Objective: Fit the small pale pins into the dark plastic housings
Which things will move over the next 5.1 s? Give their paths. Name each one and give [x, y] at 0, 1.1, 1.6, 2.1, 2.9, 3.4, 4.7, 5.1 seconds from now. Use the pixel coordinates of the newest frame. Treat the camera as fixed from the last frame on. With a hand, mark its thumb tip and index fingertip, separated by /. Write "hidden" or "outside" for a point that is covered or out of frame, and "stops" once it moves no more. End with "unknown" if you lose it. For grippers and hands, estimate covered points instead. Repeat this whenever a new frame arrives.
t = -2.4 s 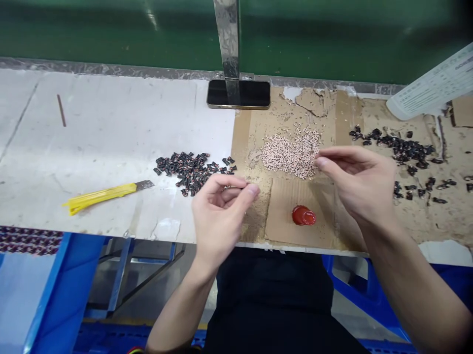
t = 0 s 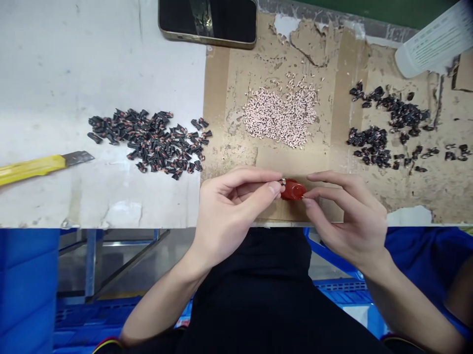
dark plastic housing: [282, 182] [315, 197] [315, 193] hidden hidden hidden hidden hidden
small pale pin: [303, 198] [318, 198] hidden hidden hidden hidden hidden hidden
small pale pin: hidden hidden hidden hidden hidden [327, 131] hidden [314, 198]
left hand: [284, 183]/[284, 180] [325, 205]/[308, 200] [334, 205]/[297, 205] [226, 132]/[219, 110] [200, 130]/[212, 118] [217, 132]/[231, 132] [312, 183]/[314, 194] [279, 181]/[284, 177]
right hand: [306, 202]/[304, 197] [313, 200]/[319, 198] [310, 205]/[323, 198] unknown

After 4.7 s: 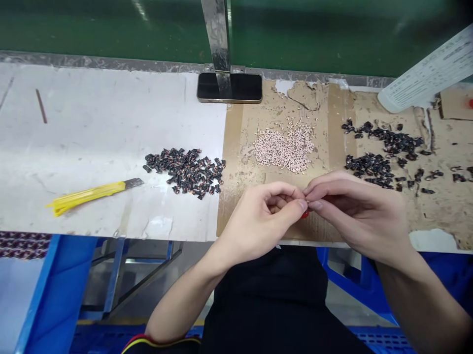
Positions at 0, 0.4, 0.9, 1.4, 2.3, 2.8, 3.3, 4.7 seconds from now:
dark plastic housing: hidden [282, 199] [274, 195] [305, 211] [310, 214] hidden hidden hidden
small pale pin: hidden [315, 216] [304, 215] [318, 213] hidden hidden hidden hidden
left hand: [307, 203]/[309, 212] [281, 202]/[285, 198] [275, 200]/[274, 195] [308, 216]/[303, 210] [312, 216]/[305, 213] [292, 213]/[285, 195] [220, 202]/[221, 194] [304, 208]/[315, 207]
right hand: [307, 203]/[306, 203] [317, 217]/[315, 213] [310, 218]/[306, 214] [317, 213]/[318, 213] [308, 219]/[314, 212] unknown

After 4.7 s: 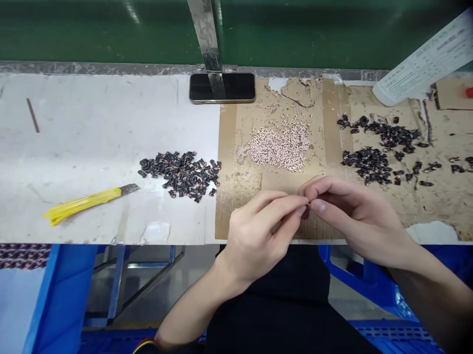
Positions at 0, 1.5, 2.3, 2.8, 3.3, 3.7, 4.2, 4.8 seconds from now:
dark plastic housing: hidden [274, 202] [300, 214] [304, 217] [302, 214] [310, 218] hidden hidden
left hand: [300, 208]/[312, 206] [275, 201]/[280, 197] [299, 218]/[299, 200] [301, 220]/[301, 205] [306, 217]/[291, 207] [324, 222]/[289, 218] [239, 196]/[238, 184] [216, 209]/[218, 204]
right hand: [305, 206]/[303, 206] [310, 219]/[308, 217] [318, 217]/[316, 218] [310, 218]/[310, 221] [304, 219]/[307, 213] [307, 224]/[315, 217] unknown

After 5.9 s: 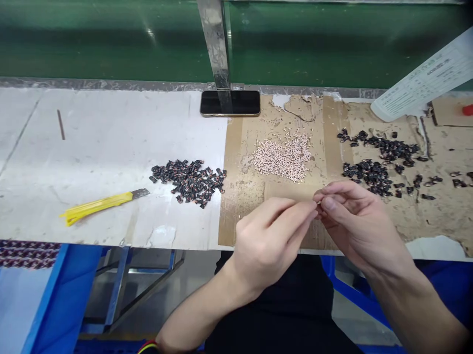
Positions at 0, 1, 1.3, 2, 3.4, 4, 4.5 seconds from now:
dark plastic housing: hidden [294, 212] [277, 209] [307, 224] [355, 182] hidden hidden
small pale pin: hidden [324, 219] [308, 224] [320, 227] hidden hidden hidden
left hand: [309, 213]/[319, 208] [296, 214]/[294, 209] [278, 211]/[275, 207] [306, 225]/[305, 223] [238, 199]/[237, 185] [227, 206]/[239, 200] [234, 203]/[242, 200]
right hand: [319, 201]/[323, 192] [323, 221]/[322, 218] [313, 228]/[308, 224] [318, 226]/[317, 227] [360, 186]/[360, 180] [290, 173]/[283, 172] [299, 165]/[291, 165]

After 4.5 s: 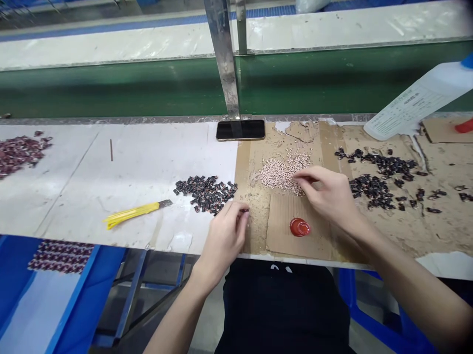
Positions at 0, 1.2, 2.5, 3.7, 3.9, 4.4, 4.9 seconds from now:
dark plastic housing: hidden hidden [272, 219] [305, 238] [305, 234] [314, 241] [360, 189]
left hand: [243, 212]/[250, 210] [314, 213]/[316, 213] [274, 222]/[275, 213] [304, 238]/[305, 234] [306, 234]/[298, 231] [327, 251]/[297, 242] [211, 182]/[209, 171]
right hand: [300, 180]/[293, 180] [309, 212]/[314, 207] [312, 236]/[309, 232] [304, 238]/[306, 238] [308, 237]/[308, 229] [310, 245]/[310, 236] [365, 189]/[364, 192]

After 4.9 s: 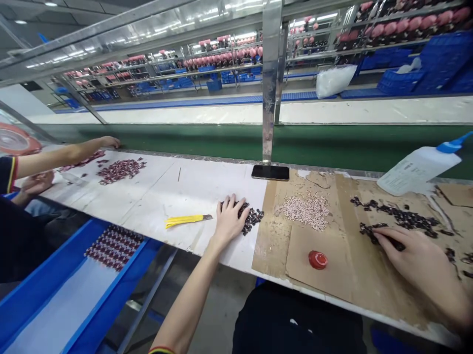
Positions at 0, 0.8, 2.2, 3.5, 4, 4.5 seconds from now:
dark plastic housing: hidden hidden hidden [300, 241] [307, 246] [321, 253]
left hand: [245, 207]/[244, 198] [255, 208]/[258, 210] [323, 241]/[324, 245] [297, 241]/[298, 240] [308, 249]/[302, 242] [320, 254]/[314, 250]
right hand: [376, 232]/[375, 234] [304, 211]/[299, 213] [324, 244]/[321, 237] [332, 269]/[323, 261] [333, 263]/[330, 257] [329, 258]/[326, 252]

